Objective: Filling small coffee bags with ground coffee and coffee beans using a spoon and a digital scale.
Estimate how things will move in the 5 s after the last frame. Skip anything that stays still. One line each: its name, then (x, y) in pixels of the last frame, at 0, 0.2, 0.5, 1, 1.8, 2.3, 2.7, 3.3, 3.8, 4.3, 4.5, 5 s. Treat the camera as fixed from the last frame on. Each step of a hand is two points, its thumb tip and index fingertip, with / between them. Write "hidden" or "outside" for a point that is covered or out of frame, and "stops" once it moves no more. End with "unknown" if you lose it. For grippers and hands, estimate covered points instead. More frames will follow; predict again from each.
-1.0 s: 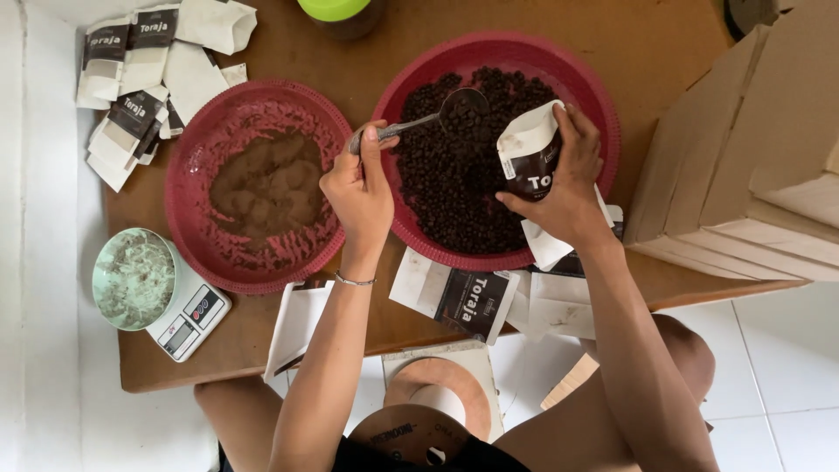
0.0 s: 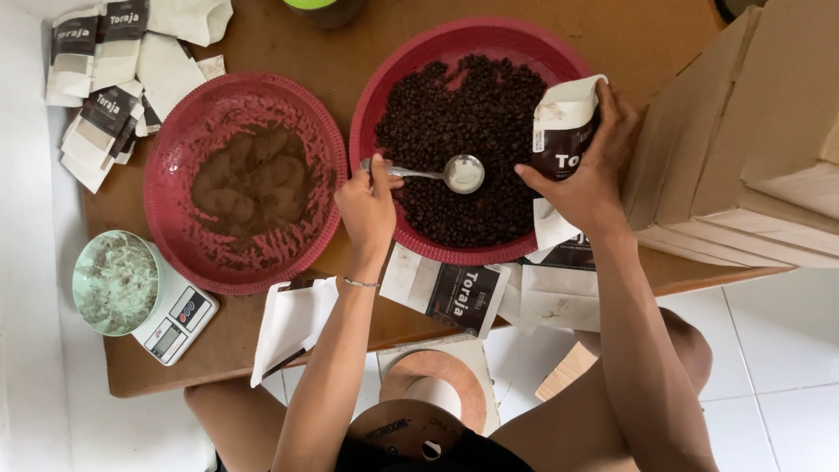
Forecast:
metal spoon: (430, 174) (428, 164) (432, 154) (405, 113) (454, 180) (450, 162) (421, 138) (415, 110) (443, 104) (446, 102) (448, 103) (453, 100)
black and white Toraja coffee bag: (564, 134) (561, 131) (561, 131) (577, 125) (591, 123) (582, 123) (554, 131) (506, 153) (509, 149) stops
left hand: (378, 158)/(394, 171) (379, 141)/(391, 165) (386, 132)/(393, 168) (382, 130)/(385, 114) (402, 152)/(417, 169) (397, 138)/(415, 154) (355, 125)/(379, 135) (339, 115)/(364, 111) (374, 124)/(392, 120) (383, 131)/(392, 113) (391, 134)/(398, 114) (397, 141)/(410, 120)
right hand: (517, 168)/(601, 86) (514, 167)/(597, 85) (514, 169)/(596, 86) (526, 161)/(617, 79) (539, 150)/(632, 76) (531, 153)/(622, 76) (510, 171)/(585, 83) (481, 200)/(534, 102) (479, 189)/(545, 100) stops

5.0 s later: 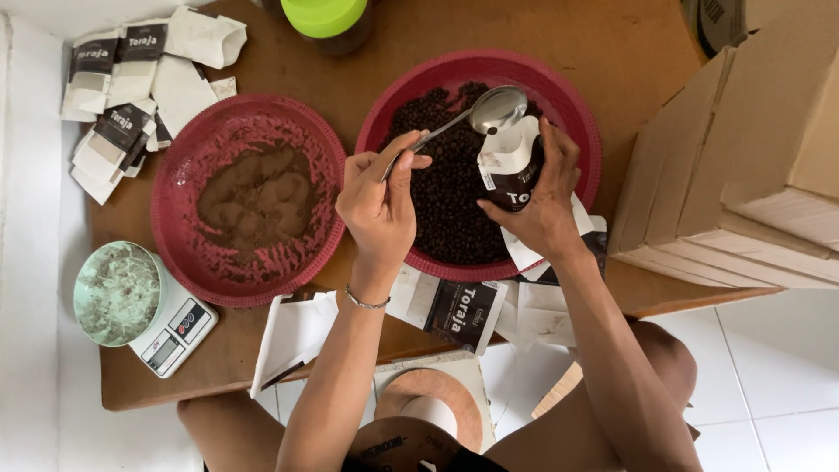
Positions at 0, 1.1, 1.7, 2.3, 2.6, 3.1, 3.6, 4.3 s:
metal spoon: (455, 122) (479, 233) (412, 170) (419, 152) (455, 173) (461, 179) (457, 175) (455, 168)
black and white Toraja coffee bag: (511, 167) (611, 140) (606, 141) (592, 141) (589, 142) stops
left hand: (403, 157)/(415, 139) (430, 205)/(440, 223) (388, 170)/(394, 163) (404, 163)/(409, 150) (405, 155)/(418, 161) (409, 156)/(426, 170) (404, 153)/(422, 168) (405, 147)/(421, 161)
right hand: (480, 205)/(544, 122) (560, 158)/(660, 111) (550, 160)/(648, 111) (539, 160)/(628, 108) (533, 163)/(623, 110) (534, 162)/(624, 107) (532, 166)/(625, 109) (531, 169)/(618, 106)

